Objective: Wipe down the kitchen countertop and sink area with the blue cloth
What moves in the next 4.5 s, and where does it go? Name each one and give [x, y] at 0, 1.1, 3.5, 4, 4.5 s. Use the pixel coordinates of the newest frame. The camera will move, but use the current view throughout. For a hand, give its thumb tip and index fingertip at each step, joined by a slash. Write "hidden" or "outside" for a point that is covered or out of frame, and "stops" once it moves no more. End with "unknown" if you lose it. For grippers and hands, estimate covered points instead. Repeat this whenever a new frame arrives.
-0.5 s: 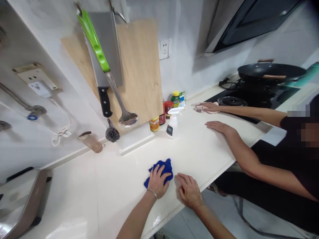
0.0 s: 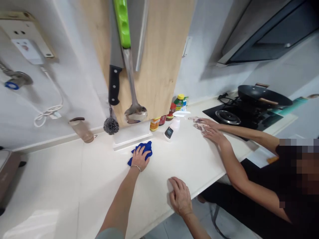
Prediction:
blue cloth: [141, 151] [130, 214] [89, 169] [67, 176] [48, 215]
left hand: [148, 158]/[150, 152] [141, 232]/[143, 214] [98, 170]/[99, 163] [78, 173]/[77, 167] [86, 190]/[79, 180]

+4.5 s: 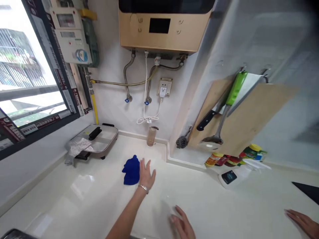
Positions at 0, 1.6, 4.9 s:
blue cloth: [132, 170] [133, 168] [116, 173]
left hand: [153, 171]/[150, 161] [138, 171]/[136, 165] [125, 177]/[121, 169]

